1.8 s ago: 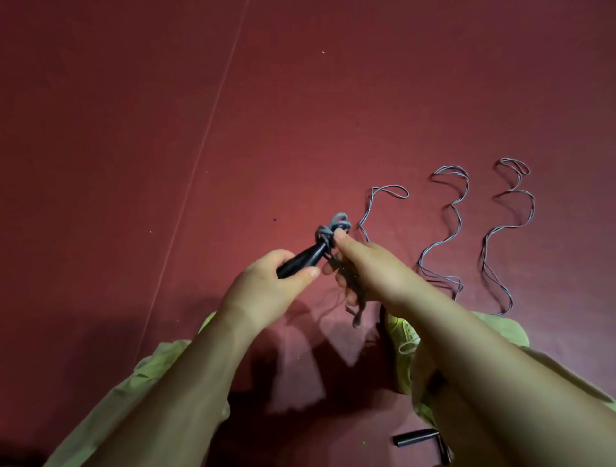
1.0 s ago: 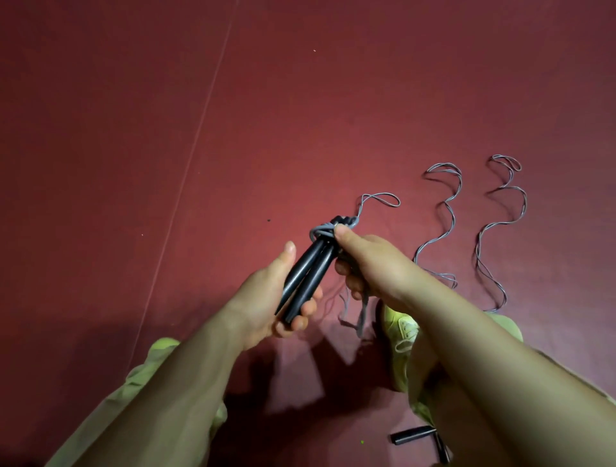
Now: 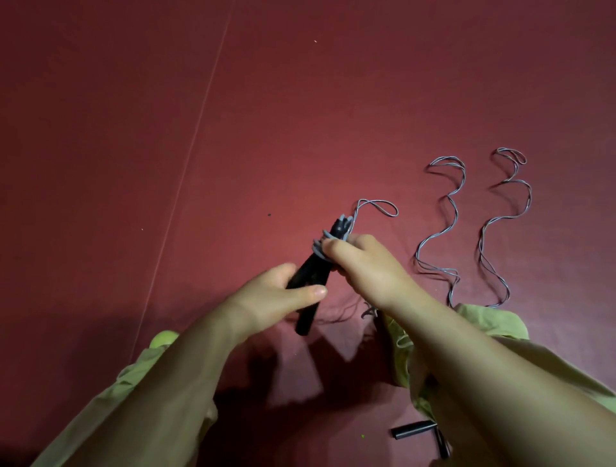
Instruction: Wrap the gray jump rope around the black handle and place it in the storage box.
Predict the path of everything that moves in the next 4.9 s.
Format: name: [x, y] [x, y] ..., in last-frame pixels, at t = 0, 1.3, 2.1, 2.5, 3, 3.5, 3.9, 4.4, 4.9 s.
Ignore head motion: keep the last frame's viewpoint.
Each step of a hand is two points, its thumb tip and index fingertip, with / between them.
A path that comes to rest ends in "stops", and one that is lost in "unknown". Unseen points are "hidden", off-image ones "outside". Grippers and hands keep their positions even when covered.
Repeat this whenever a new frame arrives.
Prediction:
gray jump rope with black handles: [320, 267] [323, 263] [329, 254] [323, 250] [326, 255] [330, 245] [318, 252] [316, 249] [340, 249]
left hand: [328, 289]/[314, 286] [331, 279]/[308, 287] [309, 244]/[337, 302] [315, 258]/[296, 292] [336, 287]/[299, 284] [297, 239]/[351, 307] [312, 246]/[324, 298] [313, 263]/[295, 276] [311, 239]/[351, 295]
right hand: [315, 240]/[331, 266] [317, 228]/[340, 253] [336, 214]/[337, 240] [332, 229]/[331, 268] [328, 235]/[333, 255] [349, 221]/[325, 246] [335, 227]/[332, 269] [324, 232]/[329, 273] [340, 227]/[342, 250]

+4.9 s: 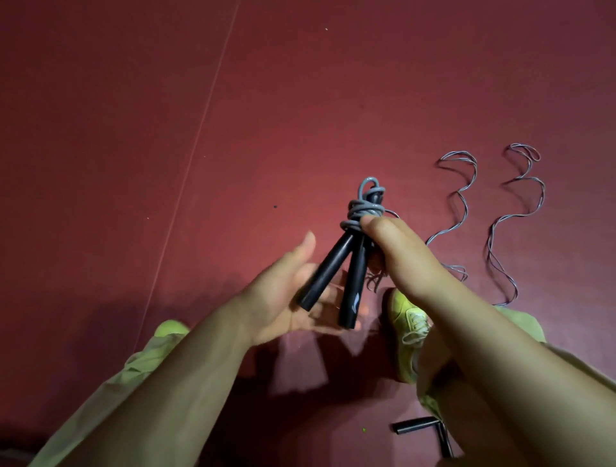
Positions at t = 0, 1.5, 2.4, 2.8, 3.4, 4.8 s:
gray jump rope with black handles: [353, 243] [339, 250] [345, 246] [340, 256] [360, 240] [361, 232]
left hand: [325, 232]/[363, 291] [349, 277]/[332, 277] [328, 239]/[348, 290] [334, 267]/[309, 275] [322, 234]/[392, 297] [310, 223]/[358, 277]
right hand: [355, 220]/[354, 245] [332, 219]/[341, 261] [348, 216]/[365, 266] [334, 229]/[342, 279] [361, 224]/[366, 246] [359, 214]/[356, 234]

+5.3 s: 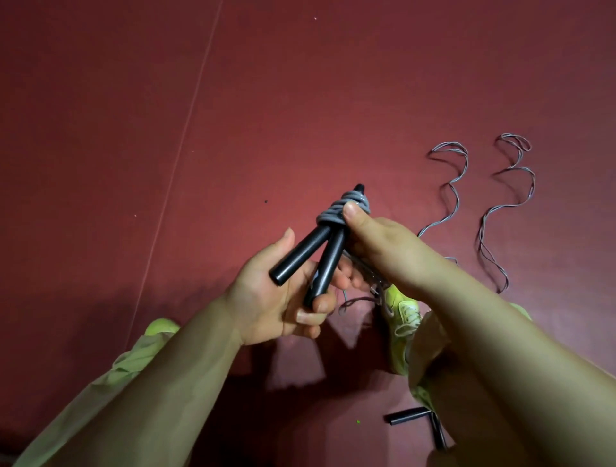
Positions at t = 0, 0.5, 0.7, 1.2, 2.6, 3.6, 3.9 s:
gray jump rope with black handles: [333, 231] [327, 234] [325, 229] [334, 238] [338, 234] [331, 242] [325, 241]
left hand: [298, 226]/[348, 287] [299, 228]/[332, 284] [308, 225]/[321, 274] [332, 268]/[324, 272] [321, 239]/[315, 269] [301, 223]/[352, 291] [303, 228]/[346, 285]
right hand: [339, 200]/[341, 267] [339, 210]/[358, 267] [337, 209]/[348, 258] [332, 215]/[335, 244] [330, 211]/[339, 260] [337, 224]/[328, 270] [332, 223]/[343, 261]

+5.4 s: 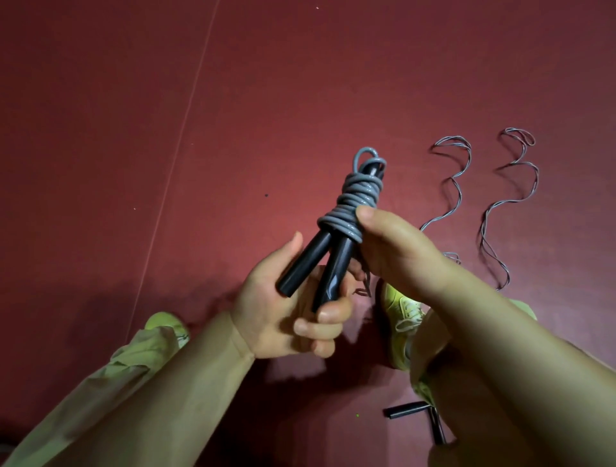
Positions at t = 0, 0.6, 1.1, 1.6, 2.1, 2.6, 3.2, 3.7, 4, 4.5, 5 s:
gray jump rope with black handles: [341, 228] [323, 223] [337, 236] [344, 236] [322, 237] [321, 232] [343, 239] [327, 242] [318, 237] [326, 239] [341, 249]
left hand: [312, 232]/[362, 293] [291, 218]/[326, 273] [323, 246]/[313, 259] [312, 233]/[386, 303] [299, 226]/[334, 283] [309, 237]/[315, 268] [311, 231]/[375, 295] [307, 229]/[343, 288] [297, 223]/[329, 280] [326, 250]/[305, 262] [320, 235]/[382, 317]
right hand: [350, 215]/[317, 242] [339, 204]/[338, 258] [325, 216]/[334, 258] [347, 231]/[333, 261] [329, 225]/[347, 269] [321, 233]/[328, 267] [344, 236]/[336, 262] [328, 225]/[341, 264] [330, 227]/[355, 263] [330, 218]/[337, 259] [350, 243]/[340, 238]

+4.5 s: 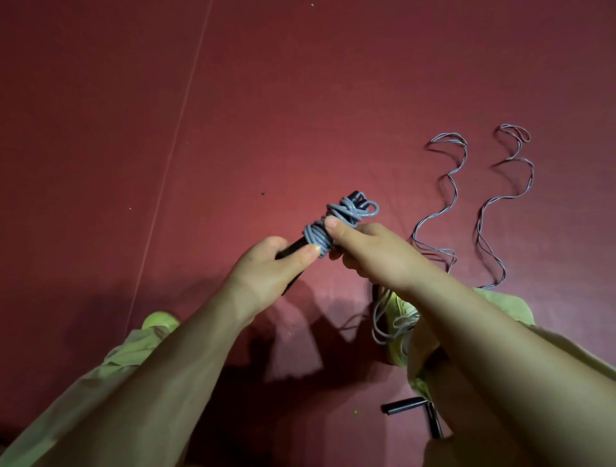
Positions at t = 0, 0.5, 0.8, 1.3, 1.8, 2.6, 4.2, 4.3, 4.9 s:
gray jump rope with black handles: [320, 237] [333, 246] [322, 240] [314, 230] [317, 250] [322, 248] [321, 244] [322, 244] [315, 248]
left hand: [320, 247]/[300, 260] [312, 232]/[375, 313] [294, 222]/[331, 289] [300, 221]/[309, 268] [332, 270]/[293, 263] [304, 229]/[331, 288] [310, 217]/[337, 278] [317, 221]/[322, 272] [328, 261]/[294, 261]
right hand: [324, 215]/[331, 257] [343, 240]/[333, 236] [329, 222]/[346, 247] [323, 219]/[332, 252] [308, 225]/[332, 263] [321, 215]/[343, 265] [333, 211]/[347, 243] [326, 212]/[344, 244] [323, 219]/[347, 259]

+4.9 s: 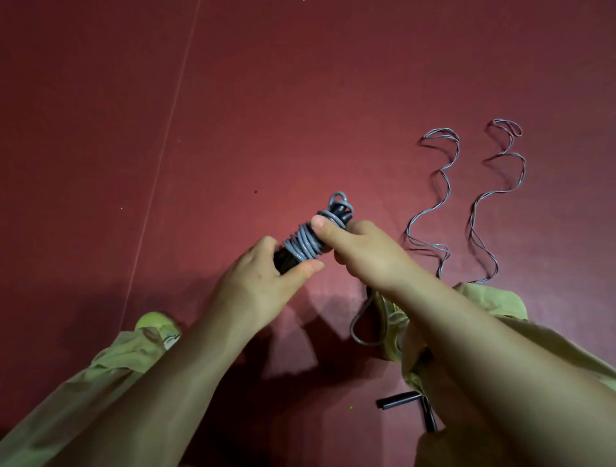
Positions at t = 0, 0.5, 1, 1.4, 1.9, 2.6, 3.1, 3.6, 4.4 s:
gray jump rope with black handles: [304, 246] [307, 261] [304, 251] [300, 257] [301, 266] [281, 258] [280, 262] [295, 279] [297, 279]
left hand: [317, 259]/[284, 259] [294, 233]/[350, 298] [295, 217]/[322, 282] [301, 233]/[303, 266] [318, 278]/[318, 249] [311, 270]/[293, 231] [306, 262]/[288, 242] [309, 266]/[306, 263] [289, 241]/[330, 260]
right hand: [311, 216]/[336, 256] [317, 232]/[326, 244] [316, 217]/[335, 251] [314, 223]/[323, 255] [311, 231]/[323, 261] [311, 260]/[306, 256] [325, 246]/[318, 248] [331, 219]/[313, 212] [323, 207]/[318, 200]

